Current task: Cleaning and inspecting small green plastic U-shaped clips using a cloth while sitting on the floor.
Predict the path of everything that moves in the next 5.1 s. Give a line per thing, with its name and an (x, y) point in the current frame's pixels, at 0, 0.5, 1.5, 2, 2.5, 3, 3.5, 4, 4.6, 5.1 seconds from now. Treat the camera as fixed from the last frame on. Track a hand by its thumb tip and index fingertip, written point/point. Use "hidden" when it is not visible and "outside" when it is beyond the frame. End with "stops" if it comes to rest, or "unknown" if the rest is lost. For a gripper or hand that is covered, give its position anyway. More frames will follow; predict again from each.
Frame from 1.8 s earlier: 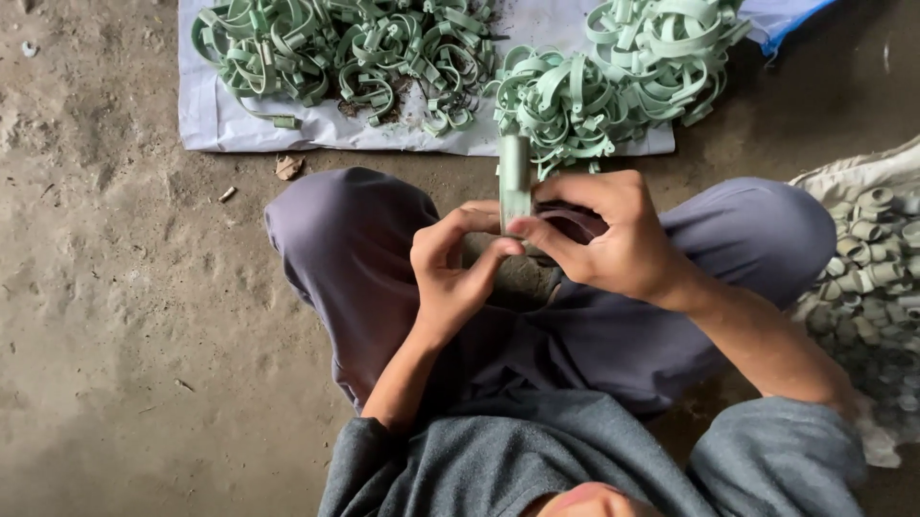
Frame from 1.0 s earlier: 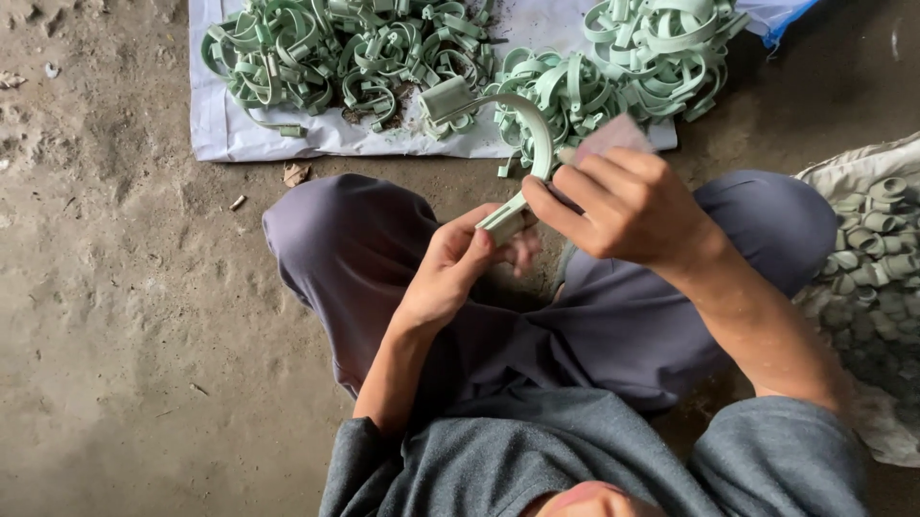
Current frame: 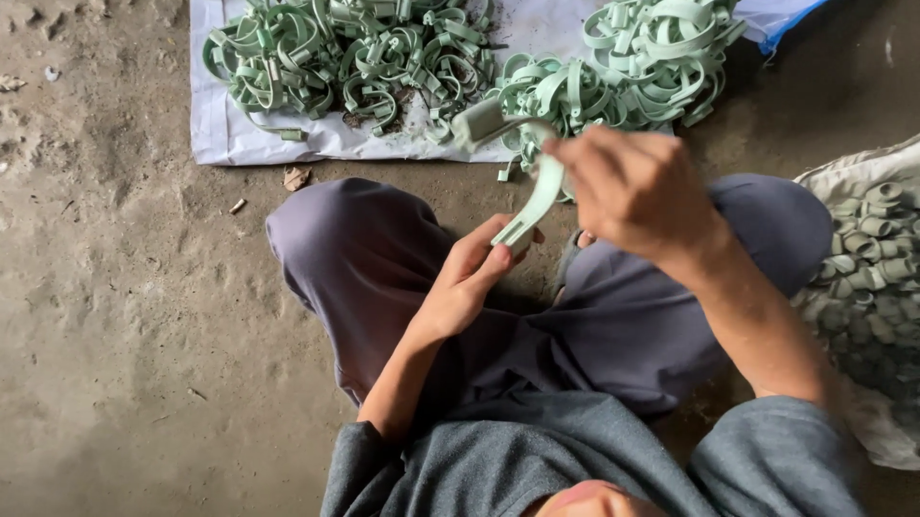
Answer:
green plastic U-shaped clip: (546, 175) (514, 169) (534, 182) (549, 188) (527, 201) (525, 210) (508, 218) (509, 223) (504, 215) (514, 217)
mauve cleaning cloth: (557, 202) (565, 214) (618, 142) (601, 175) (578, 194) (576, 200) (574, 206) (560, 196) (583, 197) (560, 202)
left hand: (511, 241)/(537, 243) (529, 243)/(516, 212) (528, 258)/(526, 252) (550, 269)/(510, 204) (519, 251)/(534, 256) (534, 270)/(525, 259) (530, 270)/(547, 270) (544, 288)/(553, 282) (538, 266)/(542, 266) (544, 275)/(550, 271)
right hand: (569, 149)/(559, 153) (526, 206)/(523, 207) (570, 150)/(563, 151) (571, 150)/(556, 140) (606, 105)/(582, 114) (554, 151)/(537, 149) (536, 181)/(536, 175) (526, 193)/(534, 194) (551, 163)/(559, 163) (579, 152)/(578, 148)

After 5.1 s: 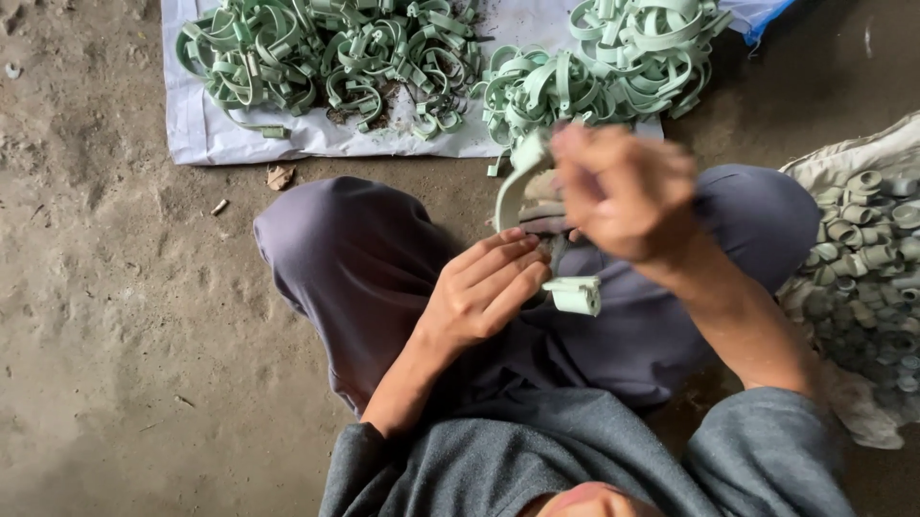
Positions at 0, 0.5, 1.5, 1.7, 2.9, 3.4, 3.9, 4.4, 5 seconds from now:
green plastic U-shaped clip: (507, 218) (495, 265) (527, 217) (527, 213) (516, 200) (473, 191) (513, 220) (517, 180) (529, 173)
mauve cleaning cloth: (553, 201) (572, 219) (588, 211) (575, 205) (582, 217) (562, 233) (570, 164) (580, 222) (596, 180)
left hand: (541, 279)/(546, 273) (416, 284)/(424, 274) (522, 213)/(522, 179) (509, 220)/(522, 201) (522, 234)/(527, 229) (511, 231)/(504, 221) (446, 248)/(439, 160) (465, 222)/(475, 206) (473, 231)/(492, 201)
right hand: (572, 149)/(570, 146) (569, 167)/(574, 157) (541, 179)/(558, 179) (546, 173)/(558, 178) (523, 186)/(513, 191) (508, 228)/(499, 231) (537, 222)/(537, 244) (526, 207)/(544, 188) (558, 170)/(556, 160)

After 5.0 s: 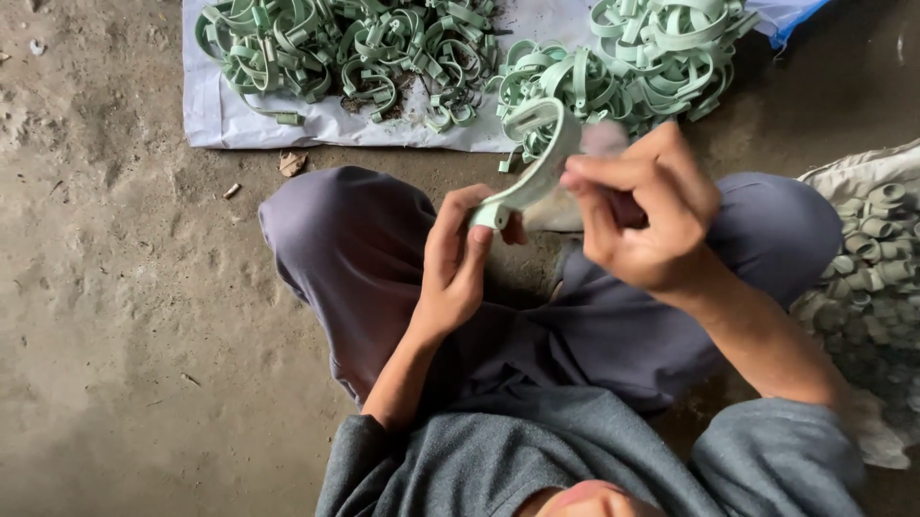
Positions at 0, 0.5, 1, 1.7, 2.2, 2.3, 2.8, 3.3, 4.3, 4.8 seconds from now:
green plastic U-shaped clip: (543, 169) (509, 209) (511, 214) (525, 238) (572, 258) (553, 244) (622, 106) (744, 69) (789, 45) (774, 45)
mauve cleaning cloth: (611, 180) hidden hidden (616, 239) (625, 217) (642, 212) (661, 170) (631, 203) (541, 217) (557, 219)
left hand: (483, 226)/(504, 196) (510, 225)/(522, 210) (501, 234)/(515, 234) (495, 265)/(512, 260) (529, 298)/(542, 291) (512, 290)/(517, 271) (526, 94)/(554, 101) (590, 135)/(508, 142) (529, 189)/(538, 202) (524, 189)/(546, 197)
right hand: (573, 168)/(571, 157) (518, 213)/(510, 218) (529, 213)/(514, 213) (552, 202)/(545, 217) (597, 130)/(587, 132) (662, 106)/(672, 109) (593, 149)/(605, 109) (719, 123)/(705, 133) (814, 47)/(770, 15) (770, 52)/(768, 49)

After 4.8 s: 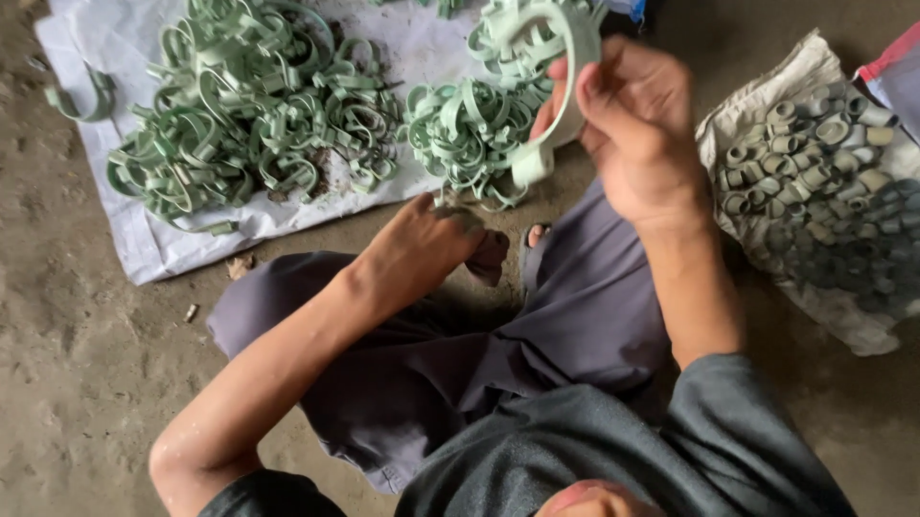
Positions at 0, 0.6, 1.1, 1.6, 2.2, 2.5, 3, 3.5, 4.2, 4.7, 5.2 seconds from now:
green plastic U-shaped clip: (578, 75) (585, 12) (561, 12) (534, 14) hidden hidden hidden hidden hidden hidden hidden
mauve cleaning cloth: (483, 253) (470, 254) (470, 253) (467, 238) (403, 120) (394, 86) (405, 139) (409, 144) (445, 96) (430, 155) (363, 142)
left hand: (444, 236)/(466, 237) (430, 241)/(449, 235) (438, 247)/(451, 240) (438, 232)/(475, 201) (375, 165)/(313, 116) (346, 137)/(315, 79) (359, 122)/(343, 103) (292, 124)/(288, 123) (322, 172)/(343, 164) (364, 149)/(356, 95) (277, 166)/(265, 124)
right hand: (573, 86)/(571, 83) outside outside outside (457, 123)/(434, 84) (437, 88)/(448, 51) (395, 118)/(384, 60) (444, 137)/(463, 86) outside (442, 76)/(428, 82) (445, 64)/(446, 52)

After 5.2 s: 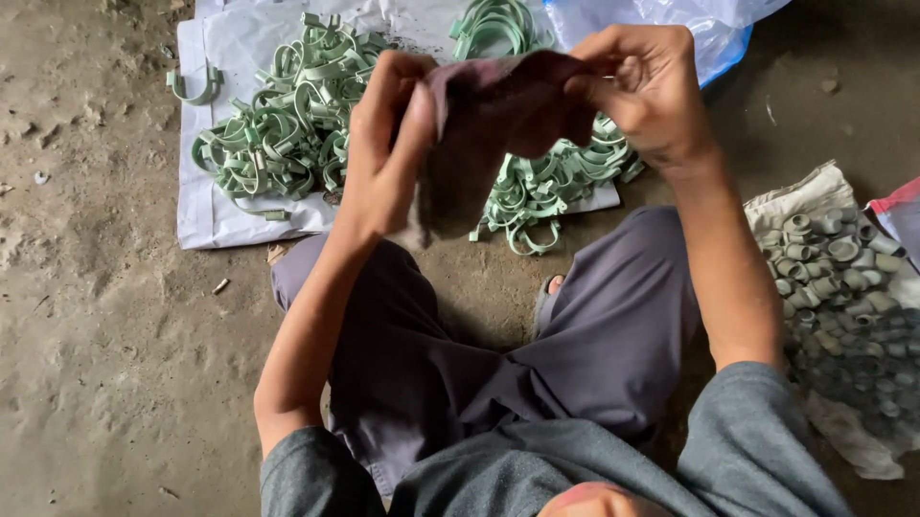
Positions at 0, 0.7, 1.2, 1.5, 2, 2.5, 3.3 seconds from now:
mauve cleaning cloth: (489, 122) (555, 137) (528, 175) (490, 180) (501, 176) (494, 189) (493, 179)
left hand: (446, 109)/(436, 86) (510, 177)/(522, 141) (536, 170)/(526, 119) (498, 127)/(490, 123) (501, 129)/(490, 129) (499, 129)/(479, 125) (510, 150)/(468, 127)
right hand: (555, 85)/(560, 76) (622, 34)/(617, 51) (563, 128)/(575, 136) (560, 99)/(552, 88) (524, 107)/(536, 79) (539, 92)/(537, 99) (516, 107)/(528, 102)

